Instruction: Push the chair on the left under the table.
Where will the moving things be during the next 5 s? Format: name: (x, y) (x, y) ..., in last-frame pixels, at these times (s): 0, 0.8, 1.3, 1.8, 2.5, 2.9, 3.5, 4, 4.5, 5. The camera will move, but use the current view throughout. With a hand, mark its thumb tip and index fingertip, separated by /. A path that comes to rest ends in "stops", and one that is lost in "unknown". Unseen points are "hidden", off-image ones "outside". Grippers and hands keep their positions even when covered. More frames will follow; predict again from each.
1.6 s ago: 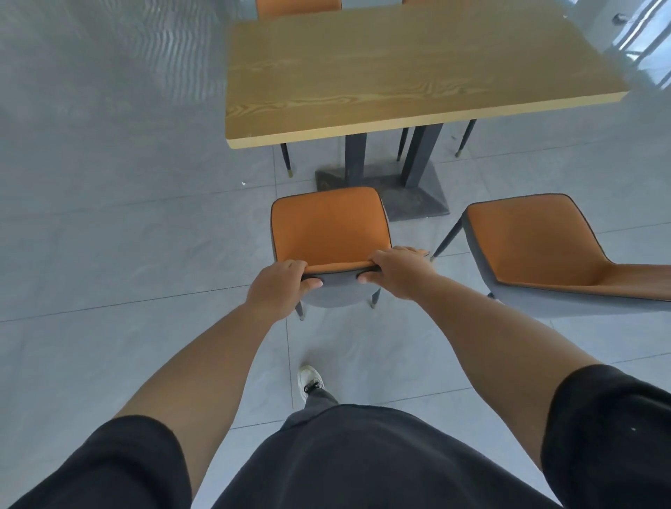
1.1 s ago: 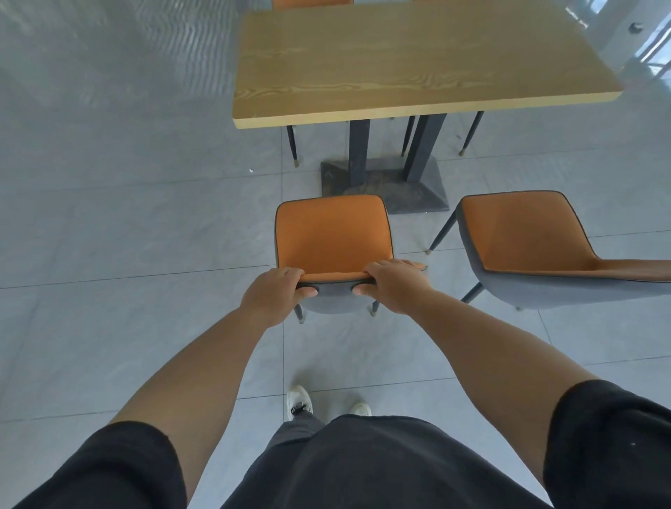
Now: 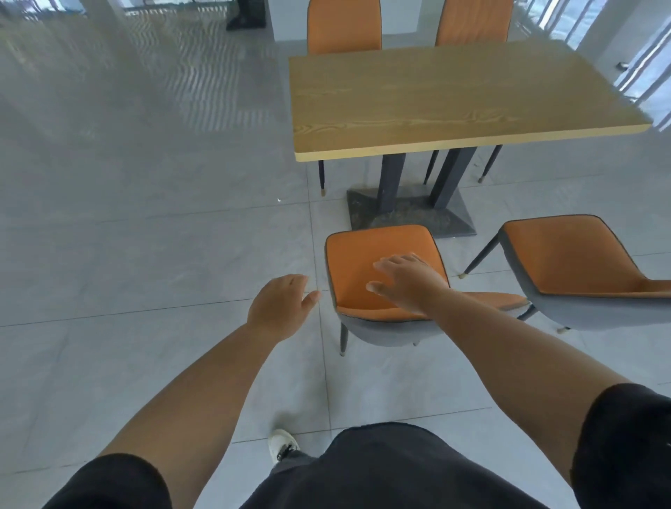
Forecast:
left hand: (316, 291)/(303, 281) (153, 240)/(139, 219) (135, 160)/(120, 146) (138, 105)/(133, 98) (153, 36)/(152, 31) (174, 1)/outside outside outside outside outside
right hand: (370, 283)/(375, 265) (195, 224)/(208, 199) (174, 151)/(186, 136) (174, 102)/(188, 94) (180, 34)/(196, 33) outside outside outside outside outside

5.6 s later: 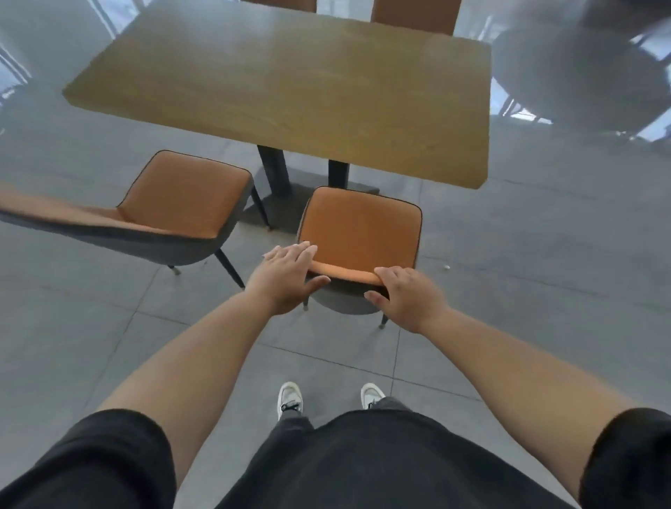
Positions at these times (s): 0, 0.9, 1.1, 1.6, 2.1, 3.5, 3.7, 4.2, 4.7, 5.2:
orange chair with grey back: (359, 247) (348, 265) (343, 287) (338, 313) (339, 315) (347, 312) stops
orange chair with grey back: (171, 213) (171, 213) (171, 213) (171, 213) (171, 213) (171, 213) (171, 213) (171, 213) (150, 199) (143, 209)
left hand: (328, 277)/(312, 246) (310, 314)/(293, 310) (304, 352)/(287, 346) (286, 403)/(272, 391) (283, 417)/(271, 401) outside outside outside outside/(20, 197) outside
right hand: (367, 290)/(377, 276) (349, 328)/(367, 325) (347, 368)/(365, 363) (332, 423)/(354, 407) (329, 436)/(353, 417) (20, 311)/(69, 275) (14, 274)/(62, 244) (12, 224)/(56, 202) (24, 222)/(72, 214) (16, 241)/(51, 240)

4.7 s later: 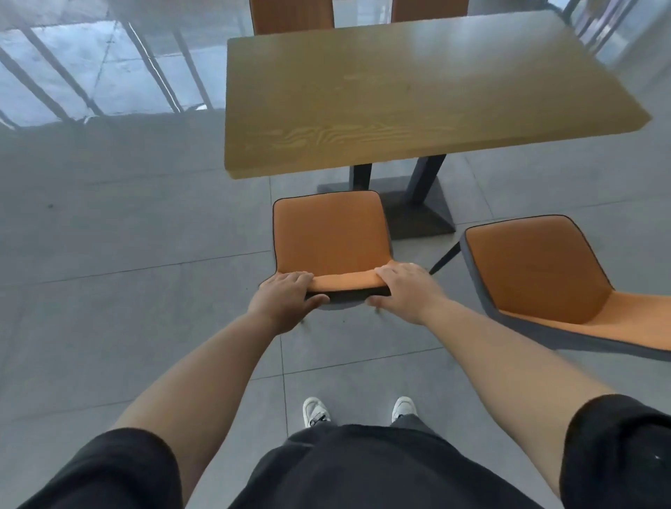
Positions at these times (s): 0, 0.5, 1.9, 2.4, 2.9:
orange chair with grey back: (331, 247) (333, 257) (346, 308) stops
left hand: (326, 294)/(310, 280) (329, 315)/(313, 311) (361, 422)/(339, 413) (360, 421)/(338, 402) (356, 414)/(335, 401)
right hand: (366, 298)/(378, 275) (373, 318)/(383, 307) (411, 421)/(418, 392) (410, 418)/(415, 388) (403, 413)/(410, 381)

